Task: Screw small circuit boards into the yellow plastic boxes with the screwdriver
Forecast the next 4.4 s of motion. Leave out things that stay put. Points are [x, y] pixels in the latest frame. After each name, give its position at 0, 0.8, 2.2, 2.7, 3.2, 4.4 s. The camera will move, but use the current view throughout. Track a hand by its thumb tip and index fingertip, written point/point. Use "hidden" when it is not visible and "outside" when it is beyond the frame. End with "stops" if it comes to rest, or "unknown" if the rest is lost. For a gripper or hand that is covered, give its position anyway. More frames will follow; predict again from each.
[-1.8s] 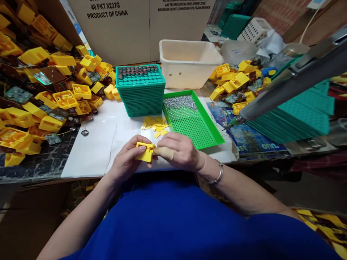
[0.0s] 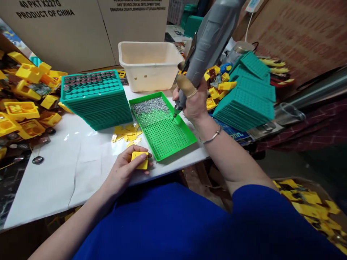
grey electric screwdriver: [205, 51] [201, 53] hidden [198, 62] [195, 58] [195, 58]
yellow plastic box: [140, 160] [138, 155] [113, 176] hidden hidden hidden
yellow plastic box: hidden hidden hidden hidden [72, 155] [73, 184]
small circuit board with wired speaker: hidden hidden hidden hidden [72, 141] [86, 162]
left hand: [149, 155]/[147, 154] [142, 153]/[142, 147] [117, 175]/[121, 173] [76, 115]/[75, 103] [64, 162]/[68, 158] [77, 191]/[71, 183]
right hand: [178, 73]/[176, 81] [171, 70]/[169, 80] unknown

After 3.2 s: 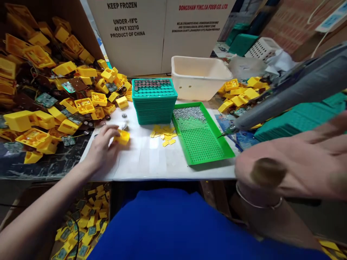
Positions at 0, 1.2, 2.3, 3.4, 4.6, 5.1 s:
yellow plastic box: [123, 136] [122, 159] [150, 158] [151, 158] [157, 159] [159, 159]
small circuit board with wired speaker: [125, 126] [130, 145] [155, 147] [167, 148] [159, 162] [159, 159]
left hand: [116, 140]/[120, 138] [125, 165]/[119, 157] [158, 166]/[150, 153] [160, 160]/[153, 151] [162, 158]/[162, 150] [159, 159]/[165, 149]
right hand: [223, 149]/[224, 133] [134, 138]/[132, 141] [156, 156]/[158, 158] [171, 150]/[159, 143] [160, 162]/[157, 157] [159, 157]/[157, 155]

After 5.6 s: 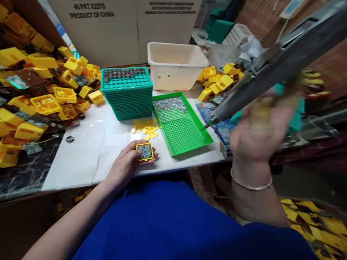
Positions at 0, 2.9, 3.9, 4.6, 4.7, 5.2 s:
yellow plastic box: [145, 152] [137, 145] [127, 147] [131, 150] [130, 150] [127, 147]
left hand: [145, 152]/[148, 143] [141, 142]/[139, 142] [137, 153]/[127, 137] [131, 145]/[130, 141] [131, 145]/[130, 141] [131, 150]/[126, 140]
right hand: [255, 90]/[245, 79] [149, 99]/[143, 97] [126, 134]/[125, 136] [123, 86]/[120, 86] [124, 81]/[122, 83] [116, 105]/[118, 107]

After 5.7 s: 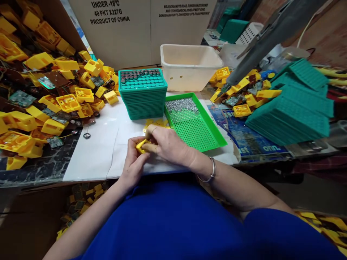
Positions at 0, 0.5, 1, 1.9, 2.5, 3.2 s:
yellow plastic box: [138, 148] [136, 152] [142, 151] [153, 151] [157, 153] [155, 149]
small yellow battery cover: hidden [158, 137] [151, 146] hidden hidden hidden
right hand: [144, 145]/[147, 141] [160, 136]/[161, 138] [153, 148]/[150, 147] [156, 150]/[151, 141] [156, 150]/[154, 149] [291, 114]/[273, 73]

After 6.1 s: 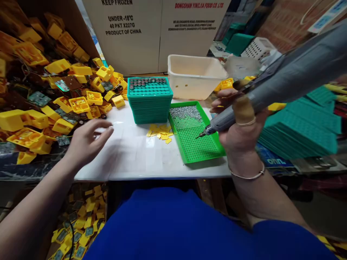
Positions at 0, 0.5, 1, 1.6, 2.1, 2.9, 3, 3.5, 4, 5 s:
grey electric screwdriver: [282, 83] [294, 82] [270, 89] stops
yellow plastic box: hidden [110, 97] [126, 164] [121, 160] [129, 165] [151, 159] [153, 159] [149, 158] [149, 157] [145, 151]
small circuit board with wired speaker: hidden hidden [126, 151] [131, 149] [141, 149] [153, 146] [157, 144] [161, 148] [166, 153] [146, 169]
left hand: [113, 129]/[112, 128] [120, 111]/[117, 104] [117, 176]/[125, 169] [123, 167]/[120, 168] [129, 174]/[133, 154] [159, 168]/[153, 152] [160, 169]/[155, 152] [154, 166]/[152, 150] [156, 159]/[153, 148] [150, 153]/[147, 144]
right hand: [233, 97]/[230, 97] [242, 103]/[252, 95] unknown

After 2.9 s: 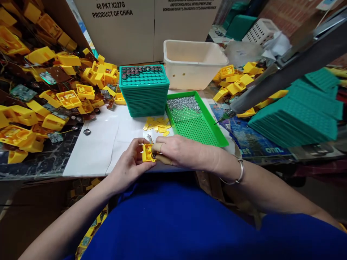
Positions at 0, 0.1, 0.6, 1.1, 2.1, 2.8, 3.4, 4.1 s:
yellow plastic box: [147, 152] [150, 152] [145, 152] [145, 150] [141, 144] [146, 148] [130, 137] [137, 142]
small circuit board with wired speaker: [150, 139] [154, 137] [157, 141] [162, 146] [142, 163] [149, 150] [145, 145] [142, 160]
left hand: [156, 162]/[149, 145] [157, 162]/[151, 145] [150, 159]/[148, 143] [152, 152]/[150, 141] [146, 146]/[142, 137] [147, 151]/[150, 138] [141, 141]/[129, 131] [145, 146]/[139, 135]
right hand: [154, 156]/[155, 155] [154, 156]/[156, 154] [157, 153]/[145, 140] [157, 152]/[147, 142] [153, 166]/[144, 164] [152, 143]/[147, 139] [143, 158]/[151, 139] [154, 165]/[144, 161]

